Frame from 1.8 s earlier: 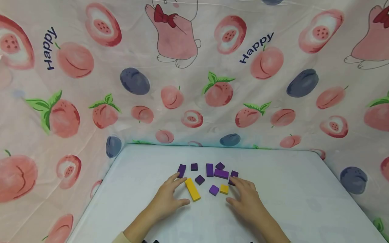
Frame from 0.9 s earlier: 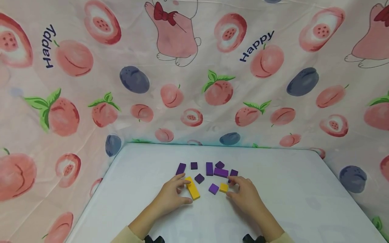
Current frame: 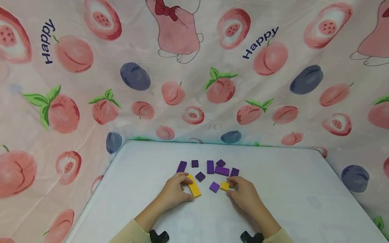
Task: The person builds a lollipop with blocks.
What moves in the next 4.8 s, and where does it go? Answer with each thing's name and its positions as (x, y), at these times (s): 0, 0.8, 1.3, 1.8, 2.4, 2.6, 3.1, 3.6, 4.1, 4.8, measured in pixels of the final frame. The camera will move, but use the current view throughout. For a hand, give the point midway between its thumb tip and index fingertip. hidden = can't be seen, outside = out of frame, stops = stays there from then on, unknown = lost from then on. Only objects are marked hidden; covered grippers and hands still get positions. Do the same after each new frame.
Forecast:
long yellow block: (194, 186) (194, 186) (193, 186) (193, 186) (192, 188) (192, 189) (192, 192) (194, 196) (198, 200) (201, 208)
small yellow square block: (225, 186) (225, 186) (225, 186) (225, 186) (224, 186) (224, 186) (221, 189) (218, 191) (216, 194) (213, 196)
left hand: (195, 191) (196, 190) (196, 190) (195, 191) (194, 193) (194, 194) (194, 197) (196, 201) (200, 206) (202, 214)
right hand: (228, 186) (227, 187) (227, 187) (227, 187) (226, 187) (226, 188) (224, 189) (221, 191) (219, 194) (215, 197)

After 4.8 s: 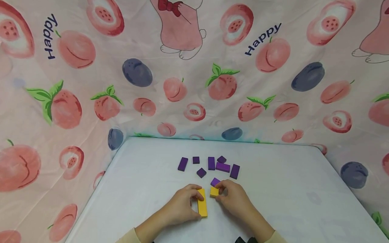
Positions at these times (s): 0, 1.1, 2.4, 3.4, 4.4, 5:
long yellow block: (202, 203) (203, 209) stops
small yellow square block: (215, 192) (211, 194) (208, 193) (205, 193) stops
right hand: (216, 193) (213, 194) (211, 191) (209, 191) stops

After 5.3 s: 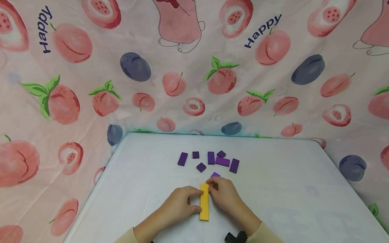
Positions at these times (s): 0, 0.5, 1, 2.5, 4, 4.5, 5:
right hand: (208, 186) (208, 186) (208, 186) (211, 182) (228, 168) (229, 164) (229, 162)

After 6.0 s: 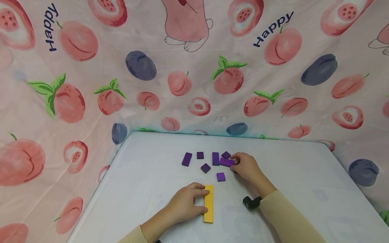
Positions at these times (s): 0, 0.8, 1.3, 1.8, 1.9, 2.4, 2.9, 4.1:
purple rectangular block: (228, 163) (228, 162) (226, 161) (224, 163) (224, 164) (221, 168) (218, 173) (212, 179)
right hand: (232, 163) (232, 162) (231, 162) (228, 164) (228, 165) (226, 170) (222, 173) (216, 180)

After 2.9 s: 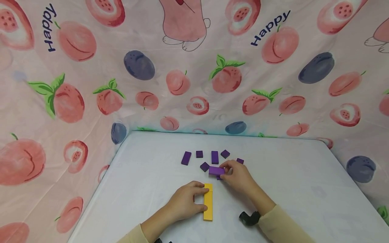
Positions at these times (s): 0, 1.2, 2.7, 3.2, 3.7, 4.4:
purple rectangular block: (217, 171) (211, 178) stops
right hand: (221, 172) (215, 178) stops

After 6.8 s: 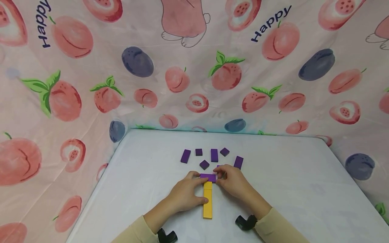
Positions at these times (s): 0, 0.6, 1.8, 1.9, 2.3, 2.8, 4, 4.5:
right hand: (215, 176) (218, 173) (223, 169) (223, 169) (224, 168) (221, 169) (216, 169) (216, 169)

